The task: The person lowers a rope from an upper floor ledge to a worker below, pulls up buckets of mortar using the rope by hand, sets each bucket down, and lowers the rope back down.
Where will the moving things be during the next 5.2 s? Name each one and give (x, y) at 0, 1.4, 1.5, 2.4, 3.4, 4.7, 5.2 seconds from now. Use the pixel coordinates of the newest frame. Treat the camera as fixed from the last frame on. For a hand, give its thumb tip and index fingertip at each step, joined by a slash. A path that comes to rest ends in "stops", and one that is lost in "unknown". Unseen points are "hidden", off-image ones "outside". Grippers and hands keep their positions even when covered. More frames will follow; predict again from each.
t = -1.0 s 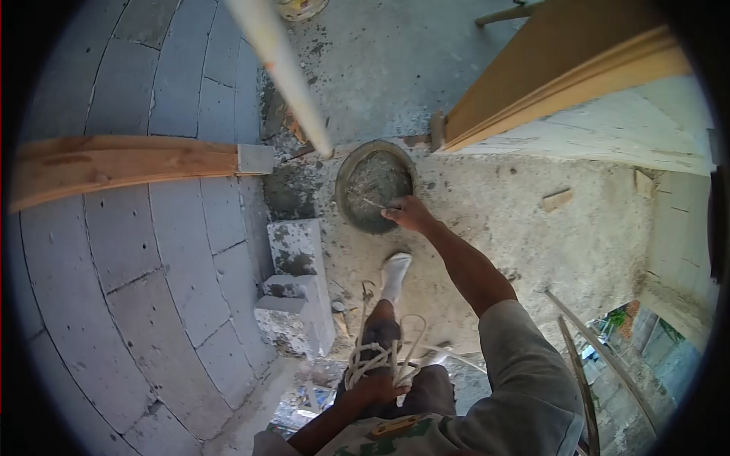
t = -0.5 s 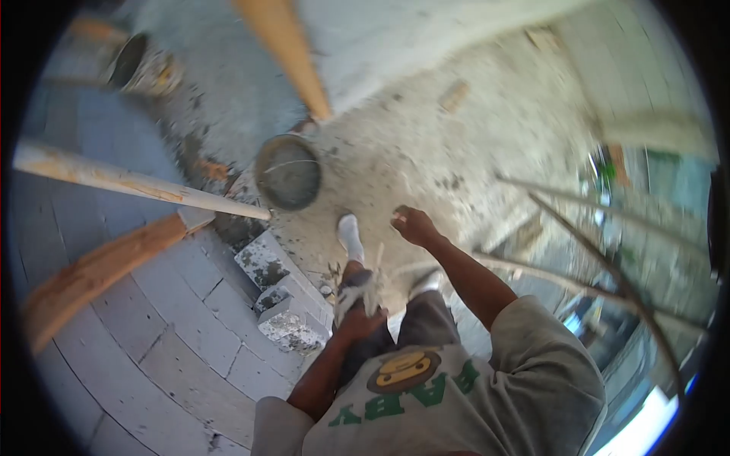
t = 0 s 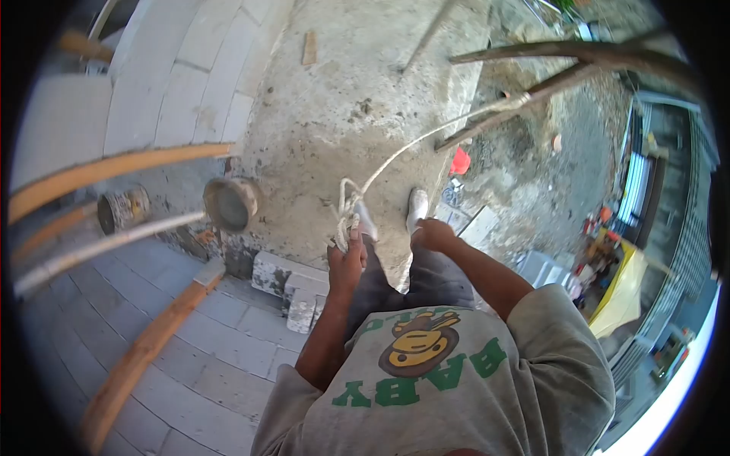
white rope: (349, 211) (450, 199) (454, 196) (457, 191) (448, 187) (462, 213) (468, 197)
left hand: (356, 233)/(362, 229) (483, 203)/(475, 199) (487, 205)/(480, 201) (459, 195)/(459, 194) (456, 189)/(449, 193) (470, 217)/(459, 226) (475, 199)/(466, 206)
right hand: (415, 239)/(418, 226) (475, 217)/(478, 216) (478, 214)/(480, 212) (430, 237)/(431, 237) stops

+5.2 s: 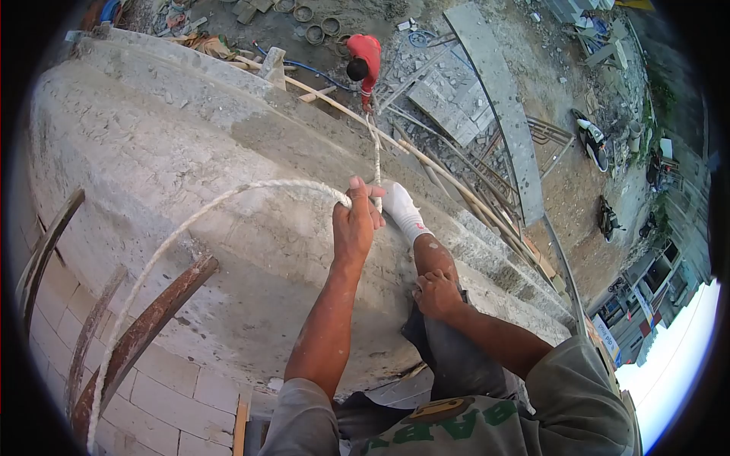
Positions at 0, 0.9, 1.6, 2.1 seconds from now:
white rope: (344, 199) (348, 256) (356, 201) (344, 245)
left hand: (357, 180)/(380, 199) (348, 239)/(384, 247) (366, 191)/(355, 166) (329, 246)/(348, 267)
right hand: (418, 294)/(421, 284) (365, 180)/(372, 153) (337, 259)/(339, 249) (395, 267)/(402, 198)

